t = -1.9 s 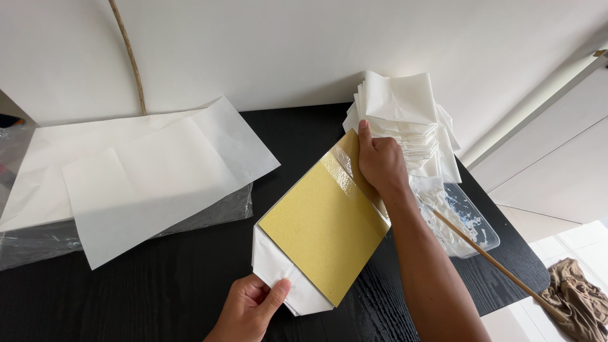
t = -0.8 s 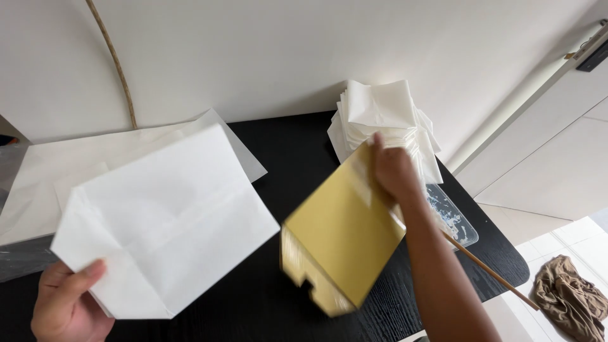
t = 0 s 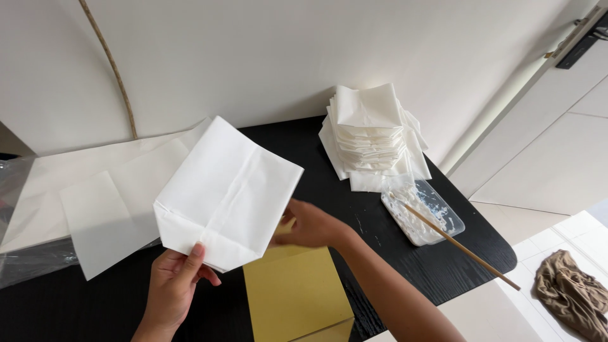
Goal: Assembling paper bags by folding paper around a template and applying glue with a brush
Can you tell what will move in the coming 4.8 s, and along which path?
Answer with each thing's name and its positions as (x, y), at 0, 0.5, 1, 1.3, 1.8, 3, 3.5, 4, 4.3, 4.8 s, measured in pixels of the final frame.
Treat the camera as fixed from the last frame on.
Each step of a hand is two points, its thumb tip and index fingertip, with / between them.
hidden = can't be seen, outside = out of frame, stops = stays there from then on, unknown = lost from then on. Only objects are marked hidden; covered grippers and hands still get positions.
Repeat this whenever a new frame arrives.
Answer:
folded white paper bag: (229, 195) (305, 242) (352, 264) (374, 217) (373, 87) (371, 110) stops
creased white paper sheet: (138, 201) (138, 201) (138, 201) (138, 201) (138, 201) (138, 201) (175, 194) (193, 207) (173, 270) (164, 310)
left hand: (203, 249)/(215, 246) (267, 291)/(271, 297) (288, 324)/outside (324, 258)/(331, 275) (348, 116)/(347, 128) (198, 224)/(208, 213) (189, 230)/(173, 207) (157, 265)/(178, 240) outside/(171, 319) outside
right hand: (268, 245)/(267, 216) (341, 272)/(332, 256) (379, 327)/(371, 306) (412, 275)/(393, 270) (409, 115)/(409, 117) (260, 147)/(265, 151) (255, 178)/(261, 177) (266, 189)/(273, 195) (279, 244)/(291, 234) outside/(306, 306)

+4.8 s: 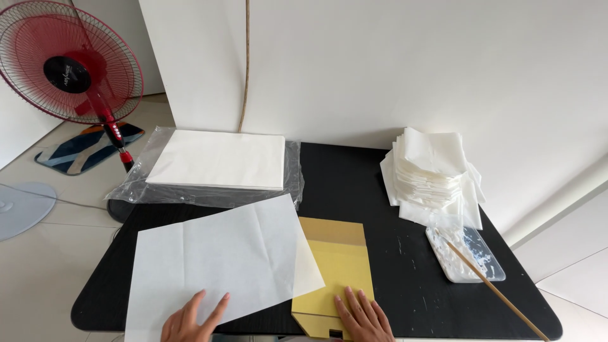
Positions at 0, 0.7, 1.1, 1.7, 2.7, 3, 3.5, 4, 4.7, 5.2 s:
yellow cardboard template: (334, 274) (335, 250) (309, 263) (309, 266) (306, 259) (305, 251) (302, 246) (300, 240) (317, 253) (312, 246)
creased white paper sheet: (220, 268) (270, 287) (256, 270) stops
left hand: (217, 323)/(222, 294) (239, 341)/(253, 324) (280, 339)/(287, 327) outside/(258, 295) (282, 341)/(265, 294) (287, 338)/(276, 294) (287, 340)/(277, 297) (286, 336)/(276, 297) (286, 335)/(277, 295) (285, 337)/(279, 302)
right hand: (326, 340)/(336, 296) (363, 302)/(357, 277) (327, 324)/(318, 287) (308, 330)/(326, 284) (313, 305)/(319, 282) (315, 288)/(319, 277) (309, 286)/(298, 270) (316, 258)/(297, 251) (333, 203)/(359, 187) (336, 200)/(343, 193)

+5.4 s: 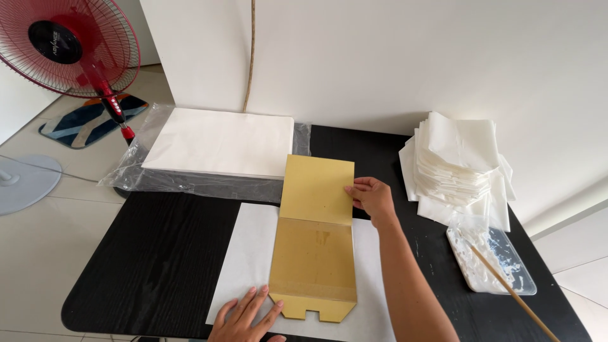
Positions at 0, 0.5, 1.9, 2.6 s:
left hand: (286, 338)/(282, 303) (280, 329)/(276, 303) (295, 321)/(267, 272) (296, 317)/(273, 276)
right hand: (345, 187)/(352, 183) (344, 188)/(352, 188) (318, 309)/(349, 258) (325, 306)/(344, 267)

